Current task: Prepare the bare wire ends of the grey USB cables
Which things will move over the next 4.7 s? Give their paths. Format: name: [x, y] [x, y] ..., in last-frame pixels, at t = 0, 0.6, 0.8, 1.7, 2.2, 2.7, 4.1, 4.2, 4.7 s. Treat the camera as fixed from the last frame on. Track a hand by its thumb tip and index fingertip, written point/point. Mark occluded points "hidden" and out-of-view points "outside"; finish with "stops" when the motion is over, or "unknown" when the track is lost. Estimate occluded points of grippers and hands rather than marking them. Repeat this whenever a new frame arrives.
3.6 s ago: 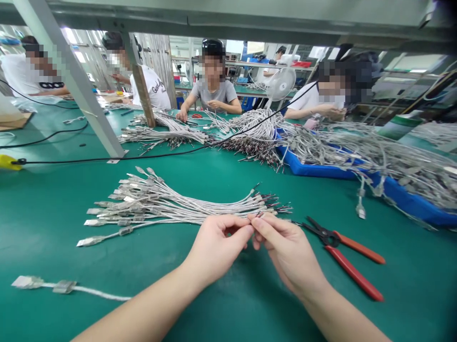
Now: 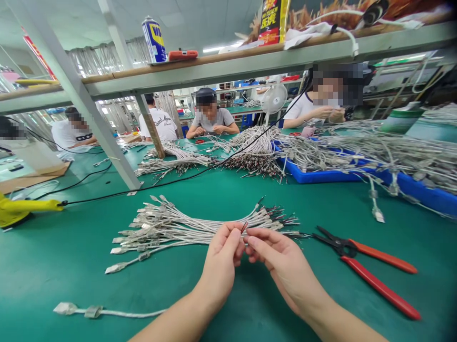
grey USB cable: [154, 314] [154, 312] [153, 311] hidden hidden hidden [152, 312] [163, 297] [217, 235]
left hand: [243, 225]/[245, 230] [256, 235]/[251, 241] [259, 236]/[252, 242] [263, 247]/[253, 249] unknown
right hand: [248, 237]/[245, 232] [253, 229]/[253, 236] [255, 231]/[253, 235] [251, 235]/[252, 241] unknown

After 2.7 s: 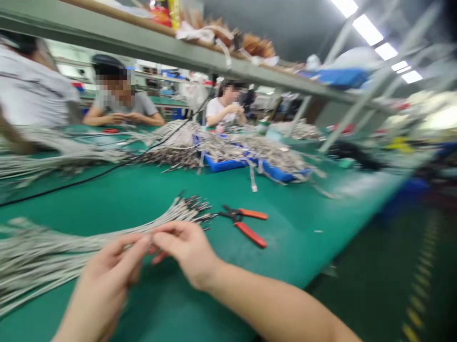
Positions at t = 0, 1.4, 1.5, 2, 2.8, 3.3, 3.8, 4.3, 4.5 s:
grey USB cable: hidden outside outside [127, 246] [134, 183] stops
grey USB cable: hidden hidden hidden hidden hidden hidden [76, 235] [51, 287] [53, 313]
left hand: [147, 239]/[148, 240] [154, 240]/[159, 229] [160, 247]/[161, 231] outside [101, 246]/[106, 231] [54, 249]/[73, 233] outside/[26, 238] outside outside
right hand: [146, 239]/[144, 239] [150, 229]/[154, 234] [159, 218]/[164, 222] [202, 181]/[206, 186] [156, 204]/[157, 202] [156, 218]/[161, 218] [113, 241]/[116, 244] [151, 237]/[147, 237] [161, 253]/[156, 254]

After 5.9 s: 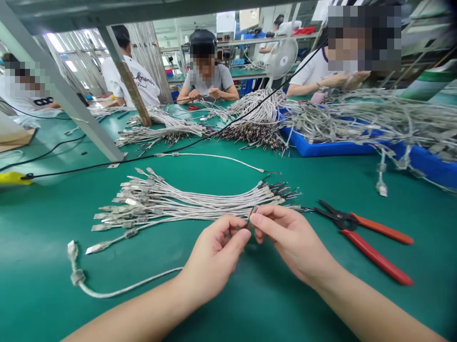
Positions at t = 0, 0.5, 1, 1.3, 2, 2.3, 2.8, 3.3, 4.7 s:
left hand: [251, 228]/[247, 230] [249, 227]/[249, 242] [253, 228]/[248, 229] [254, 233]/[247, 230] [259, 235]/[247, 234] [262, 234]/[247, 236] [258, 232]/[245, 233] [259, 232]/[246, 233] [251, 226]/[247, 238]
right hand: [250, 214]/[251, 223] [251, 216]/[251, 225] [252, 214]/[252, 219] [250, 222]/[252, 226] [250, 224]/[253, 230] [251, 220]/[253, 227] [249, 221]/[250, 230] [249, 219]/[252, 231] [253, 219]/[254, 229]

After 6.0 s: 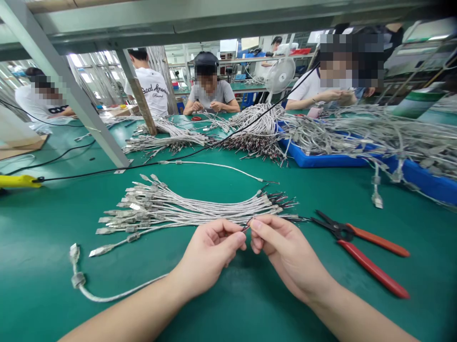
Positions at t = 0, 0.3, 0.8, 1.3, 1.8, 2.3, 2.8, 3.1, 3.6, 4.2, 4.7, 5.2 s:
grey USB cable: [147, 283] [147, 282] [147, 282] [147, 282] [147, 280] [143, 281] [140, 279] [140, 277] [145, 274] [143, 271] [146, 270] [147, 265]
left hand: [250, 231]/[243, 236] [246, 229]/[247, 233] [249, 228]/[242, 232] [252, 231]/[242, 239] [250, 240]/[245, 245] [246, 237]/[247, 245] [244, 226]/[235, 238] [243, 224]/[234, 236] [247, 243]/[251, 247] [245, 235]/[241, 235] [245, 228]/[236, 235] [245, 239]/[244, 241]
right hand: [251, 219]/[253, 233] [251, 219]/[252, 229] [248, 225]/[247, 227] [244, 228]/[248, 240] [250, 225]/[254, 236] [249, 226]/[258, 243] [243, 232]/[242, 231] [242, 233]/[238, 231] [250, 222]/[255, 234] [247, 222]/[251, 232] [245, 227]/[245, 227] [246, 227]/[247, 233]

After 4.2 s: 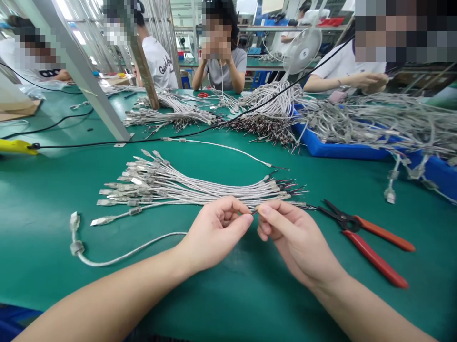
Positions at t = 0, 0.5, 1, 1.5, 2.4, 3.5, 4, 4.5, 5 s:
grey USB cable: [146, 244] [148, 243] [150, 239] [150, 240] [151, 244] [147, 258] [146, 258] [146, 253] [147, 248]
right hand: [260, 204]/[261, 215] [257, 209]/[255, 209] [256, 209]/[256, 215] [257, 209]/[256, 216] [264, 203]/[269, 196] [257, 211]/[256, 214] [253, 215]/[250, 215] [258, 214]/[255, 214] [261, 207]/[262, 212]

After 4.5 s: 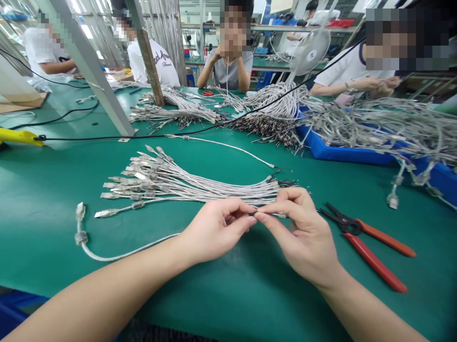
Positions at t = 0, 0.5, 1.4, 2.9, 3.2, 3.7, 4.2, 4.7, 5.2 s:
grey USB cable: [150, 245] [151, 241] [146, 240] [148, 236] [147, 236] [151, 237] [151, 237] [145, 223] [147, 228]
left hand: [256, 219]/[258, 219] [252, 215]/[260, 215] [250, 207]/[247, 211] [256, 211]/[259, 218] [251, 199]/[252, 201] [260, 208]/[248, 221] [258, 219]/[262, 232] [252, 220]/[252, 229] [262, 212]/[249, 226]
right hand: [261, 213]/[258, 212] [264, 206]/[265, 211] [253, 209]/[251, 210] [253, 215]/[253, 215] [251, 215]/[250, 208] [253, 212]/[250, 212] [258, 210]/[259, 213] [255, 215]/[257, 221] [255, 212]/[252, 214]

